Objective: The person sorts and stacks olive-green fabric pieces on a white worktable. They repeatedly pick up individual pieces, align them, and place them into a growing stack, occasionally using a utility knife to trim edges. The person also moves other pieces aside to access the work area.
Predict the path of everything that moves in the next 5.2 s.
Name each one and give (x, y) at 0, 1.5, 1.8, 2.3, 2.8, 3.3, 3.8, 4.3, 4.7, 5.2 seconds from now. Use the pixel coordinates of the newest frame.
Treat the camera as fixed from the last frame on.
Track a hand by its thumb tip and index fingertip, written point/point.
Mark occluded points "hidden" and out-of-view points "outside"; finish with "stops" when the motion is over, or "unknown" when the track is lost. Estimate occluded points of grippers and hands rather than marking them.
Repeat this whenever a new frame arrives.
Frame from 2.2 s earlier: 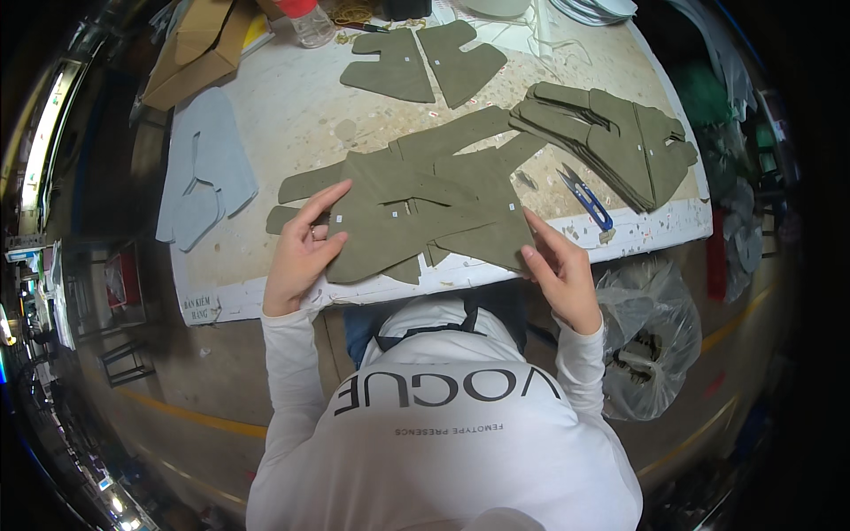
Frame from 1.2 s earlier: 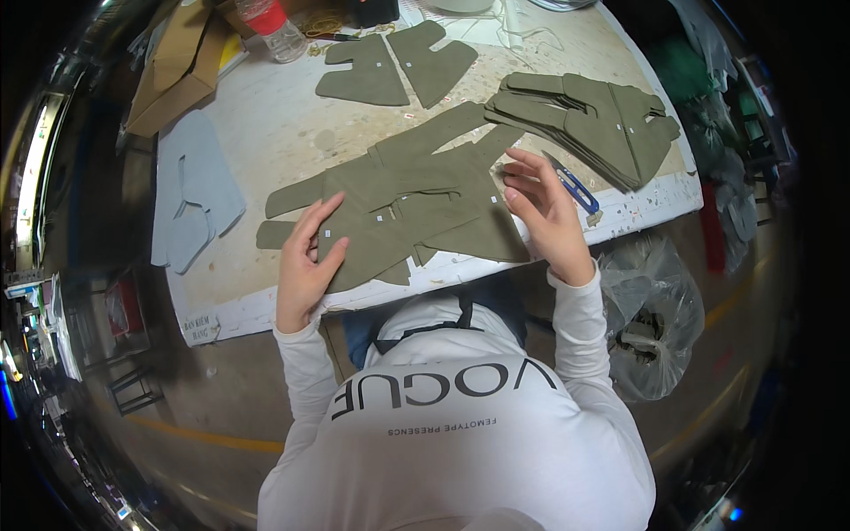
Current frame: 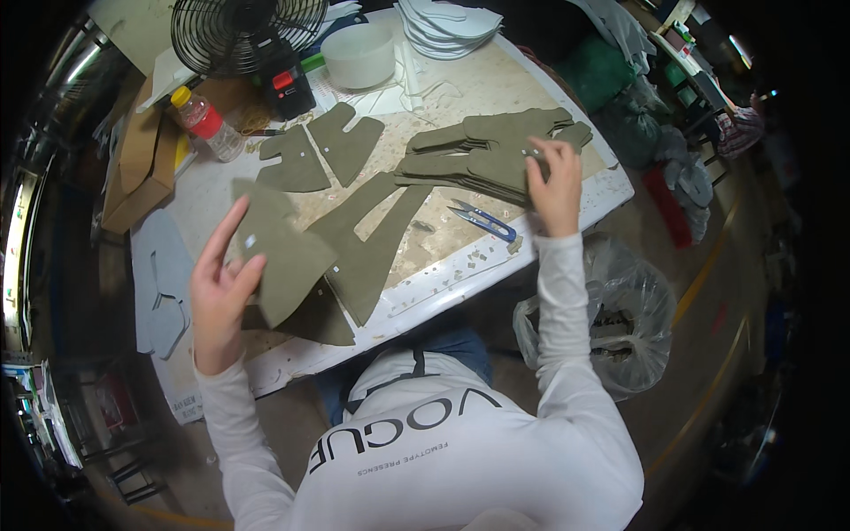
olive-green slotted fabric piece: (280, 255) (514, 149) stops
olive-green slotted fabric piece: (361, 252) (361, 252) (361, 252) (361, 252) (354, 256) (355, 254) (222, 309) (227, 231) (299, 277) (304, 294)
olive-green slotted fabric piece: (319, 312) (319, 312) (319, 312) (319, 312) (292, 286) (291, 274) (319, 288) (338, 293) (378, 216) (355, 253)
left hand: (262, 259)/(242, 200) (511, 272)/(525, 252) (341, 317)/(346, 294) (348, 346)/(345, 330) (294, 321)/(287, 308) (346, 295)/(325, 259) (201, 320)/(179, 287) (230, 258)/(192, 236) (322, 316)/(272, 289) (280, 318)/(258, 296)
right hand: (524, 160)/(525, 140) (559, 124)/(569, 99) (528, 137)/(538, 115) (391, 309)/(380, 287) (396, 262)/(390, 257) (375, 321)/(369, 314) (352, 283)/(343, 237) (353, 295)/(330, 251) (384, 203)/(379, 151) (376, 279)/(368, 261)

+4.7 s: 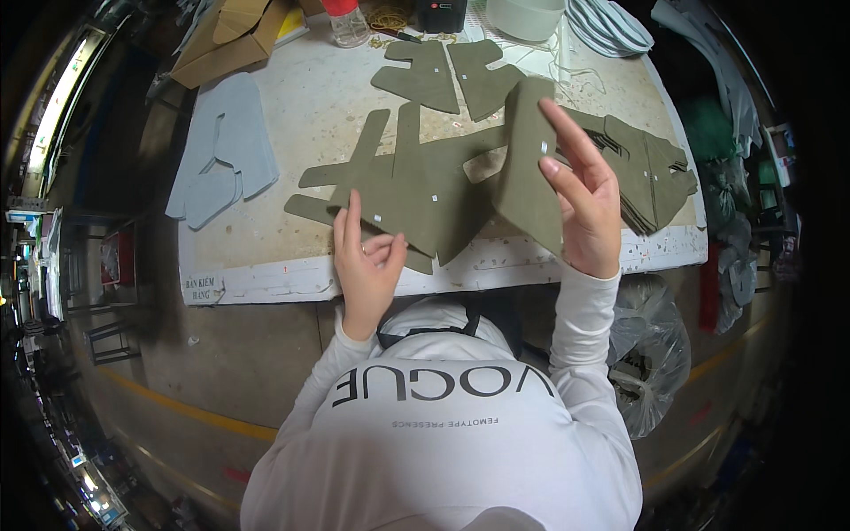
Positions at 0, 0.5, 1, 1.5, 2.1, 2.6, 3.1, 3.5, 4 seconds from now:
olive-green slotted fabric piece: (392, 190) (391, 210) (397, 201) (387, 178) stops
olive-green slotted fabric piece: (527, 166) (455, 189) (459, 194) (451, 172) (460, 226) stops
left hand: (397, 240)/(354, 191) (353, 225)/(339, 194) (455, 257)/(463, 235) (483, 247)/(475, 195) (469, 192)/(465, 125) (465, 195)/(463, 126) unknown
right hand: (541, 158)/(545, 105) (468, 225)/(466, 203) (500, 257)/(497, 235) (475, 193)/(481, 165) (465, 184)/(476, 152) (459, 182)/(474, 147) (457, 177)/(478, 143) (459, 175)/(476, 146) (438, 204)/(433, 163)

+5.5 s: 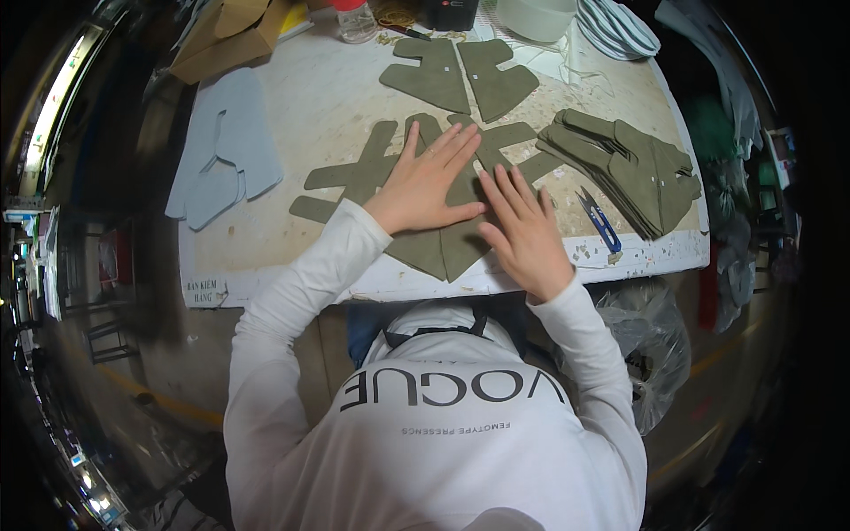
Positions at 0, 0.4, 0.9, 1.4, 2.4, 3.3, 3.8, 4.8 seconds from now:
left hand: (477, 206)/(479, 136) (372, 201)/(366, 144) (414, 261)/(401, 194) (414, 260)/(399, 193) (411, 261)/(398, 191) (392, 223)/(352, 183) (418, 250)/(399, 188) (417, 242)/(385, 188)
right hand: (479, 226)/(487, 174) (430, 261)/(420, 216) (409, 280)/(410, 220) (399, 272)/(408, 204) (405, 253)/(416, 190) (424, 241)/(418, 205) (419, 240)/(412, 207) (430, 185)/(428, 167)

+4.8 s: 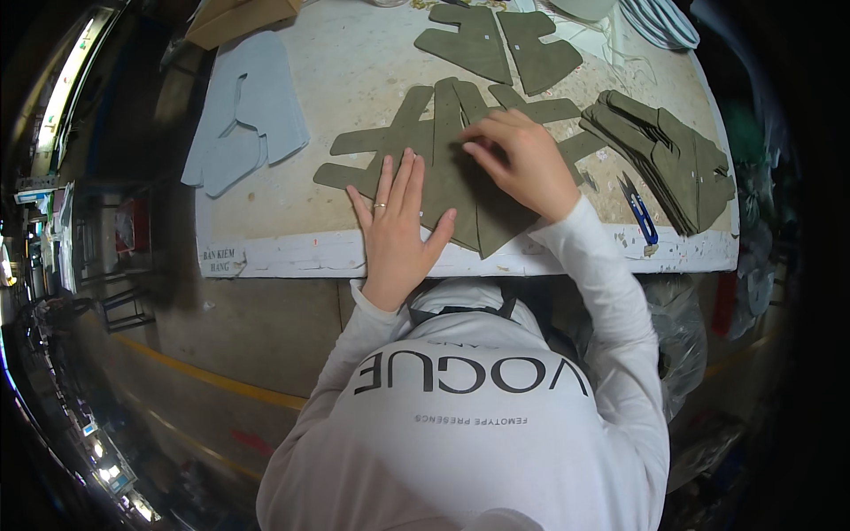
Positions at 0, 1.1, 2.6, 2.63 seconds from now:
olive-green slotted fabric piece: (498, 196) (499, 192) (506, 180) (506, 180)
small olive-green notched fabric piece: (470, 42) (470, 42) (371, 43) (349, 60)
small olive-green notched fabric piece: (537, 52) (537, 52) (598, 59) (600, 66)
left hand: (450, 215)/(419, 156) (452, 223)/(438, 173) (339, 27)/(339, 4) (322, 38)/(321, 13)
right hand: (467, 156)/(466, 137) (452, 150)/(448, 125) (619, 51)/(613, 27) (617, 59)/(609, 32)

